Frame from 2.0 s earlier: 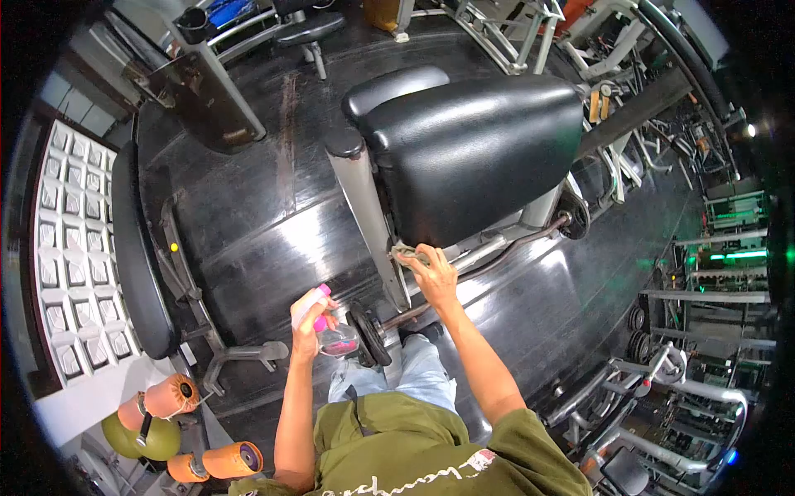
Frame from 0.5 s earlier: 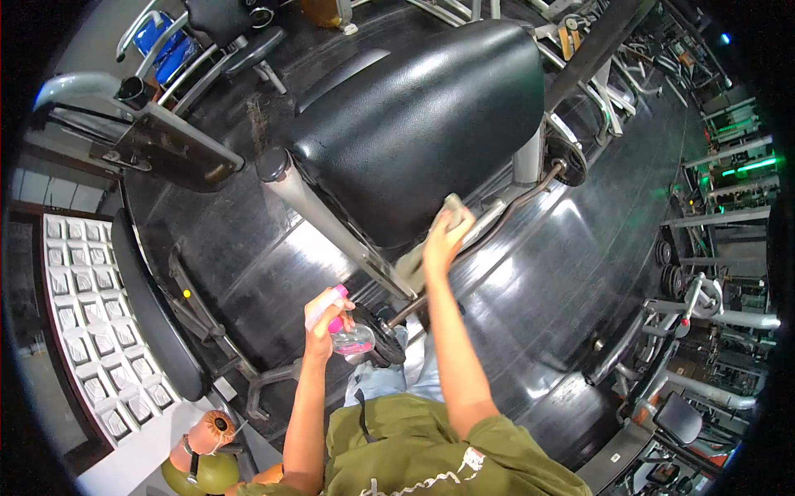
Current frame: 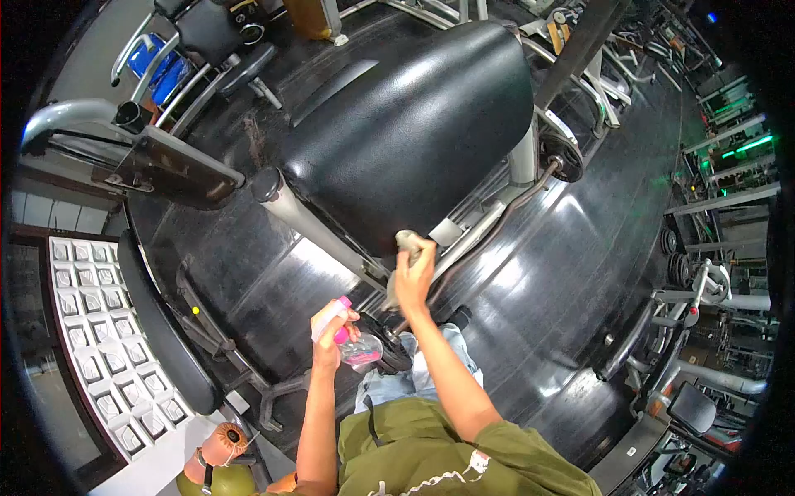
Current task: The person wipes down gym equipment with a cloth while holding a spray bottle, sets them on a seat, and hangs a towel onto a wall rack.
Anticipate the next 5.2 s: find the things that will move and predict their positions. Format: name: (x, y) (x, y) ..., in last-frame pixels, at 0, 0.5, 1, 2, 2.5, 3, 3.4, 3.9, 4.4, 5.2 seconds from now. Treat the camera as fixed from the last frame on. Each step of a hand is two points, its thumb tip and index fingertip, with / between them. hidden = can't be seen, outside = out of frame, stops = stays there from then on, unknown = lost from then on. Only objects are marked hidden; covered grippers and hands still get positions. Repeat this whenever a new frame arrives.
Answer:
clear spray bottle with pink nozzle: (353, 341) (358, 342) (428, 273) (472, 237) (454, 256) (434, 257) (447, 239) (503, 198) (521, 177) (528, 196)
beige cleaning cloth: (405, 252) (442, 230) (474, 199) (466, 187) (483, 177) (513, 147) (498, 167) (523, 136) (516, 141) (555, 176)
left hand: (342, 312)/(352, 313) (342, 312)/(350, 311) (410, 243)/(417, 248) (450, 204)/(454, 210) (434, 219)/(441, 225) (428, 220)/(433, 227) (443, 203)/(447, 211) (493, 169)/(495, 178) (510, 150)/(510, 160) (522, 167)/(523, 173)
right hand: (406, 247)/(415, 237) (436, 221)/(446, 223) (479, 184)/(475, 189) (464, 192)/(472, 181) (480, 173)/(485, 177) (512, 136)/(514, 146) (498, 155)/(502, 161) (524, 126)/(523, 137) (518, 126)/(510, 133) (559, 162)/(550, 167)

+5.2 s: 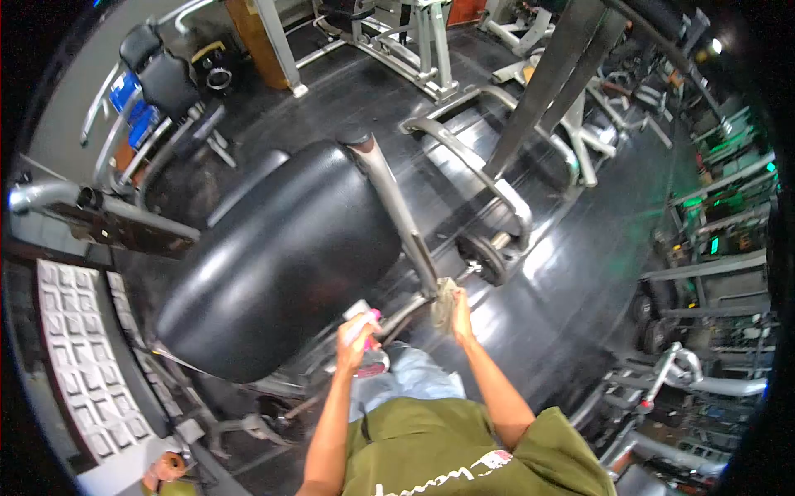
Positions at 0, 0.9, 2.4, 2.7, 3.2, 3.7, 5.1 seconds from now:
clear spray bottle with pink nozzle: (370, 351) (409, 322) (398, 356) (396, 359) (393, 357) (391, 358) (402, 354)
beige cleaning cloth: (443, 304) (443, 308) (427, 255) (425, 273) (406, 265) (417, 272) (423, 282)
left hand: (369, 319)/(375, 321) (405, 299)/(408, 301) (388, 339)/(397, 343) (385, 343)/(394, 346) (380, 342)/(390, 346) (376, 343)/(387, 346) (383, 336)/(396, 341)
right hand: (451, 288)/(442, 290) (443, 317)/(442, 305) (399, 269)/(393, 261) (406, 288)/(408, 282) (412, 284)/(411, 279) (426, 283)/(427, 280) (432, 297)/(429, 292)

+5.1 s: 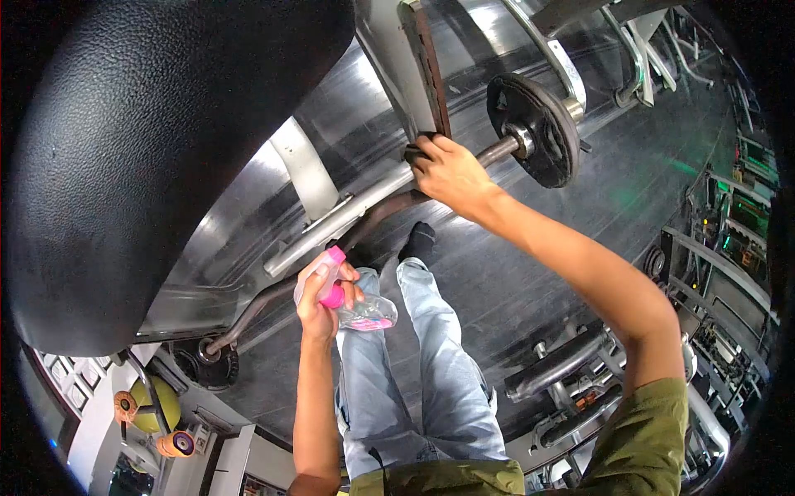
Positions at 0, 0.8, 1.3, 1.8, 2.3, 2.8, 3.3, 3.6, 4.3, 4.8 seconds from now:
clear spray bottle with pink nozzle: (354, 303) (367, 429) hidden hidden hidden hidden hidden hidden hidden hidden
beige cleaning cloth: (419, 150) (623, 268) (640, 110) hidden hidden hidden hidden hidden hidden outside
left hand: (316, 264)/(346, 270) (183, 340)/(276, 297) unknown
right hand: (432, 181)/(427, 170) (651, 265)/(624, 228) (673, 73)/(584, 28) unknown

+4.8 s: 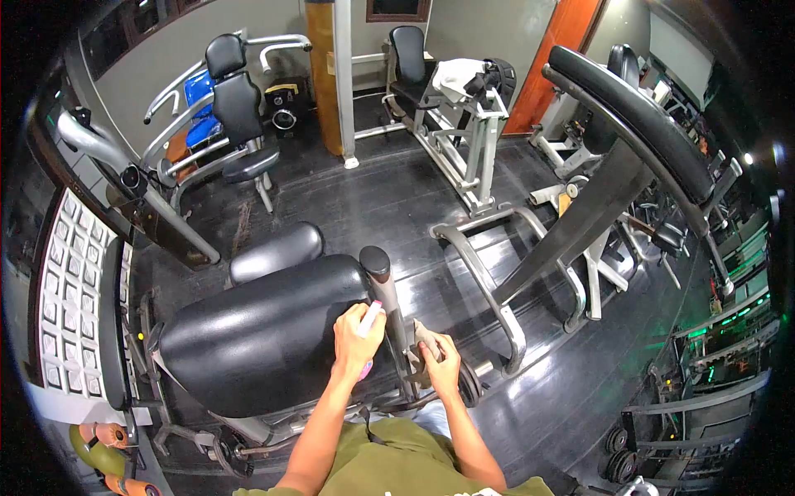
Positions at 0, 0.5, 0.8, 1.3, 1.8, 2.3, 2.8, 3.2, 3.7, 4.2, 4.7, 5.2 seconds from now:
clear spray bottle with pink nozzle: (364, 351) (352, 358) (345, 357) (347, 358) (348, 358) (350, 359) (379, 332) (375, 321) (375, 316) (374, 317) (374, 318) (377, 323)
beige cleaning cloth: (425, 341) (416, 320) (390, 305) (386, 296) (392, 322) (402, 351) (419, 313) (401, 300) (398, 269) (392, 262) (390, 276) (399, 295)
left hand: (380, 310)/(372, 319) (370, 315)/(370, 325) (363, 319)/(365, 326) (359, 316)/(364, 325) (361, 315)/(364, 324) (362, 316)/(364, 327) (372, 289)/(380, 297) (367, 273)/(372, 280) (368, 285)/(368, 293) (363, 281)/(362, 295) (359, 283)/(363, 286) (364, 286)/(366, 292)
right hand: (421, 342)/(426, 331) (410, 320)/(417, 306) (392, 315)/(391, 296) (387, 306)/(389, 286) (395, 330)/(396, 314) (408, 357)/(406, 343) (418, 312)/(419, 302) (395, 300)/(398, 292) (389, 267)/(387, 260) (380, 258)/(378, 256) (390, 273)/(388, 270) (399, 291)/(396, 288)

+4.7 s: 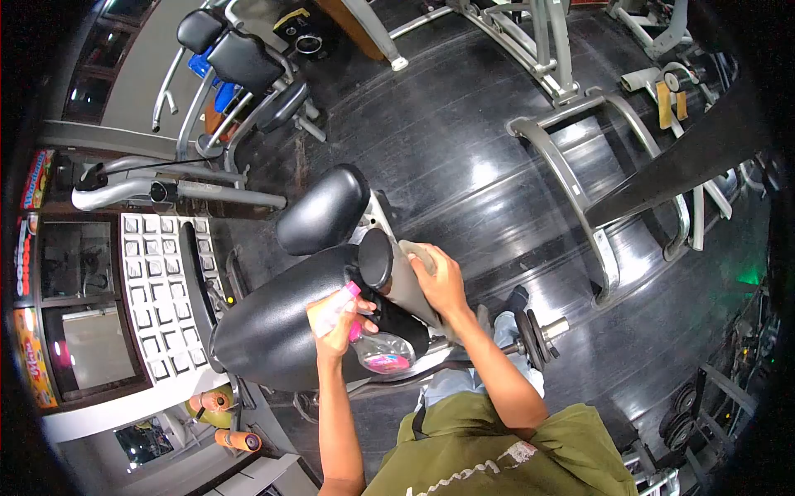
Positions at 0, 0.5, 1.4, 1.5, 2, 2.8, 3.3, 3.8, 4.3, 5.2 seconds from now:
clear spray bottle with pink nozzle: (374, 342) (375, 352) (398, 363) (399, 363) (400, 365) (400, 367) (402, 376) (424, 382) (428, 369) (422, 370)
beige cleaning cloth: (416, 254) (432, 275) (448, 308) (454, 309) (455, 296) (456, 294) (468, 320) (472, 335) (470, 323) (466, 305)
left hand: (352, 300)/(363, 295) (351, 313)/(363, 309) (406, 347)/(411, 346) (407, 346)/(412, 347) (410, 345)/(413, 346) (408, 345)/(412, 346) (412, 353)/(415, 351) (438, 367)/(438, 367) stops
right hand: (413, 254)/(416, 243) (429, 273)/(430, 264) (442, 311)/(447, 301) (449, 298)/(454, 292) (450, 294)/(453, 283) (452, 292)/(457, 282) (464, 317)/(469, 304) (467, 336)/(473, 325) (465, 325)/(469, 314) (462, 305)/(463, 297)

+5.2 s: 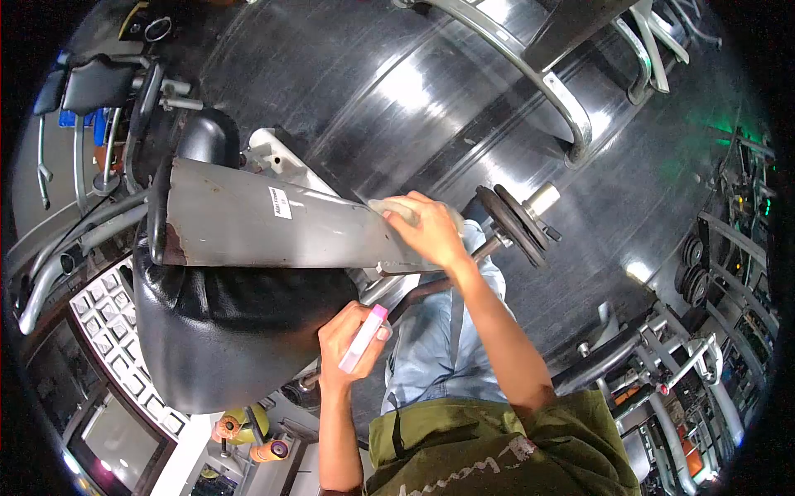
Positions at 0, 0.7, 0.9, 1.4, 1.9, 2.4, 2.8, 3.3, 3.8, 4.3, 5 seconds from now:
clear spray bottle with pink nozzle: (363, 341) (372, 335) (379, 330) (408, 313) (411, 311) (415, 304) (412, 305) (400, 331) (366, 401) (467, 454) (692, 399)
beige cleaning cloth: (397, 211) (428, 247) (447, 237) (446, 237) (423, 215) (445, 237) (436, 224) (448, 226) (531, 327) (684, 340) (746, 309)
left hand: (387, 325)/(378, 319) (396, 317)/(388, 311) (398, 309)/(390, 305) (426, 299)/(420, 296) (431, 299)/(425, 295) (435, 293)/(430, 291) (431, 296)/(425, 295) (418, 323)/(414, 323) (380, 382)/(385, 375) (475, 446)/(480, 426) (724, 374)/(721, 361)
right hand: (389, 213)/(389, 200) (422, 260)/(418, 237) (446, 245)/(444, 231) (442, 245)/(440, 231) (424, 220)/(421, 206) (443, 253)/(442, 235) (435, 231)/(436, 220) (446, 226)/(449, 214) (535, 333)/(533, 291) (696, 345)/(693, 308) (754, 303)/(762, 271)

